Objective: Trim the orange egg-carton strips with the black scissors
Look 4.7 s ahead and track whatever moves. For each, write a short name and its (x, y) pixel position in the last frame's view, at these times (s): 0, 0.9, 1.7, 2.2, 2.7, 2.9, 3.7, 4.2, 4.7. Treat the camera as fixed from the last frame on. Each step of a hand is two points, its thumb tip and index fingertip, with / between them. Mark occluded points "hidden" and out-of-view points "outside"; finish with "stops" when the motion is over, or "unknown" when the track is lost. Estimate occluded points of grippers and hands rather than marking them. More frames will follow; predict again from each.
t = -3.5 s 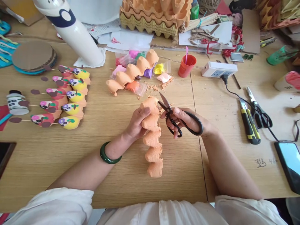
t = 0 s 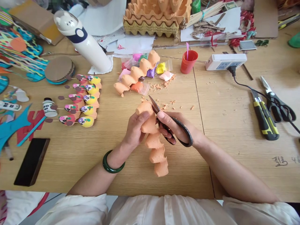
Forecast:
orange egg-carton strip: (153, 140) (155, 141) (155, 141) (145, 146) (140, 131) (144, 119) (130, 118) (119, 117) (121, 118)
black scissors: (165, 120) (165, 122) (164, 122) (174, 108) (174, 108) (177, 104) (174, 109) (165, 116) (163, 117)
left hand: (149, 110)/(153, 111) (151, 111)/(154, 114) (151, 112)/(153, 116) (160, 118)/(155, 122) (162, 120)/(159, 106) (155, 120)/(154, 116) (138, 112)/(142, 111) (124, 108)/(126, 108) (124, 109)/(129, 108)
right hand: (155, 110)/(166, 128) (155, 108)/(162, 130) (153, 110)/(163, 129) (161, 106)/(164, 107) (163, 107)/(164, 107) (170, 102)/(170, 100) (167, 109)/(162, 103) (157, 117)/(158, 108) (157, 117)/(156, 111)

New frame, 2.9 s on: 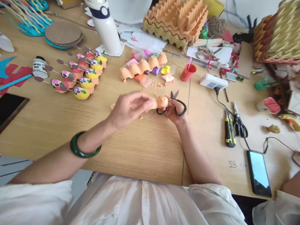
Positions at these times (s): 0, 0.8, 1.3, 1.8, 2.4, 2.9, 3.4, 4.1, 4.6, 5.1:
orange egg-carton strip: (143, 104) (131, 100) (120, 96) (121, 98) (123, 97) (122, 99) (122, 97) (123, 97) (121, 97) (124, 99)
black scissors: (172, 102) (170, 103) (161, 107) (159, 108) (158, 109) (159, 110) (157, 109) (158, 109) (155, 110) (158, 109)
left hand: (155, 104)/(154, 102) (139, 97)/(142, 98) (127, 90)/(129, 90) (127, 90)/(132, 91) (126, 90)/(132, 91) (125, 90)/(129, 92) (124, 89)/(129, 90) (126, 91)/(132, 91) (134, 95)/(138, 93) (138, 98)/(142, 94)
right hand: (167, 98)/(167, 97) (165, 100)/(161, 96) (154, 107)/(156, 100) (154, 106)/(154, 102) (152, 107)/(154, 104) (149, 105)/(153, 113) (146, 109)/(151, 104) (150, 106)/(155, 112) (146, 107)/(153, 107) (150, 104)/(157, 109)

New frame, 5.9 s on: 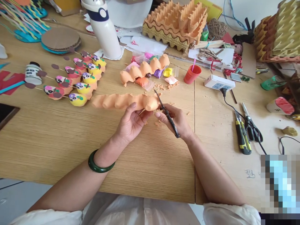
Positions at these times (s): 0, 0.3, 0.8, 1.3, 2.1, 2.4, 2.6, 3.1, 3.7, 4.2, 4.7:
orange egg-carton strip: (124, 101) (124, 100) (122, 98) (115, 90) (115, 88) (118, 92) (122, 96) (129, 100) (149, 120) (148, 126) (144, 147)
black scissors: (166, 113) (166, 114) (165, 114) (162, 117) (161, 119) (163, 116) (165, 112) (176, 107) (189, 101) (186, 103) (167, 112)
left hand: (136, 100)/(141, 98) (137, 99)/(142, 99) (137, 98)/(141, 100) (131, 95)/(135, 94) (133, 98)/(136, 96) (130, 95)/(137, 96) (124, 94)/(134, 94) (147, 110)/(150, 103) (149, 111)/(158, 115) unknown
right hand: (152, 115)/(155, 111) (153, 119)/(154, 114) (153, 115)/(160, 121) (151, 117)/(163, 125) (148, 119)/(157, 124) (151, 114)/(163, 122) (151, 112)/(156, 111) (165, 106)/(164, 101) (183, 98)/(176, 94) (182, 101)/(172, 97) (159, 110)/(151, 108)

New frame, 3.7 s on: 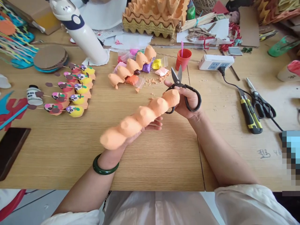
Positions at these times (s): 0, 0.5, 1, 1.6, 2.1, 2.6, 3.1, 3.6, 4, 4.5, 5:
orange egg-carton strip: (143, 117) (143, 123) (141, 144) (136, 137) (127, 136) (128, 140) (127, 143) (127, 143) (126, 143) (127, 145) (129, 144)
black scissors: (180, 89) (177, 91) (159, 105) (169, 100) (163, 106) (166, 115) (168, 118) (168, 116) (167, 118) (164, 117) (165, 115)
right hand: (173, 87)/(166, 85) (172, 90)/(162, 89) (150, 105)/(143, 105) (153, 100)/(158, 103) (161, 109)/(155, 103) (166, 113)/(159, 112) (167, 114)/(164, 119) (154, 126)/(161, 119) (150, 126)/(162, 123) (150, 128)/(161, 120) (152, 125)/(162, 119)

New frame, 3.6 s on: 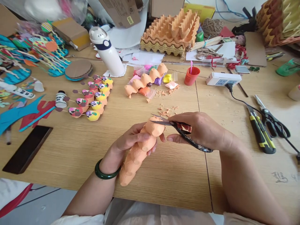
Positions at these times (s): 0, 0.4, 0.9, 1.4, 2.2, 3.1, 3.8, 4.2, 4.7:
orange egg-carton strip: (140, 151) (138, 151) (138, 152) (140, 152) (140, 150) (139, 149) (141, 138) (142, 138) (151, 157)
black scissors: (178, 128) (177, 130) (174, 128) (175, 127) (173, 125) (173, 124) (178, 114) (181, 110) (186, 124)
left hand: (151, 135)/(160, 137) (149, 138)/(158, 137) (151, 138)/(158, 141) (152, 135)/(161, 138) (141, 129)/(155, 135) (145, 126)/(158, 132) (145, 109)/(154, 113) (145, 109)/(154, 113) (169, 132)/(172, 134)
right hand: (165, 137)/(170, 130) (162, 137)/(170, 134) (161, 138)/(170, 131) (163, 136)/(171, 130) (159, 132)/(167, 124) (160, 129)/(171, 126) (171, 107)/(171, 115) (176, 103)/(173, 107) (176, 119)/(175, 119)

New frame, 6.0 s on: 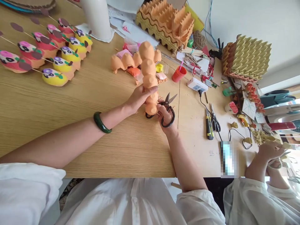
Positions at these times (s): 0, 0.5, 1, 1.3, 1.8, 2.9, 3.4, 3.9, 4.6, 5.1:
orange egg-carton strip: (150, 80) (148, 69) (146, 66) (145, 68) (147, 72) (146, 69) (147, 70) (147, 74) (147, 73) (151, 74)
black scissors: (165, 108) (175, 107) (161, 114) (174, 111) (169, 121) (164, 114) stops
left hand: (159, 87)/(155, 89) (152, 85)/(150, 80) (151, 87)/(149, 76) (150, 86)/(147, 76) (149, 87)/(148, 78) (151, 95)/(151, 80) (154, 99)/(152, 82) (156, 100)/(154, 83) (151, 92)/(151, 84) (152, 92)/(154, 85)
right hand: (158, 104)/(160, 101) (169, 104)/(168, 102) (156, 115)/(159, 109) (169, 109)/(166, 111) (166, 123)/(161, 121) (159, 113)/(161, 108) (159, 113)/(160, 113) (159, 112)/(162, 111) (157, 114)/(159, 114) (157, 115)/(159, 114)

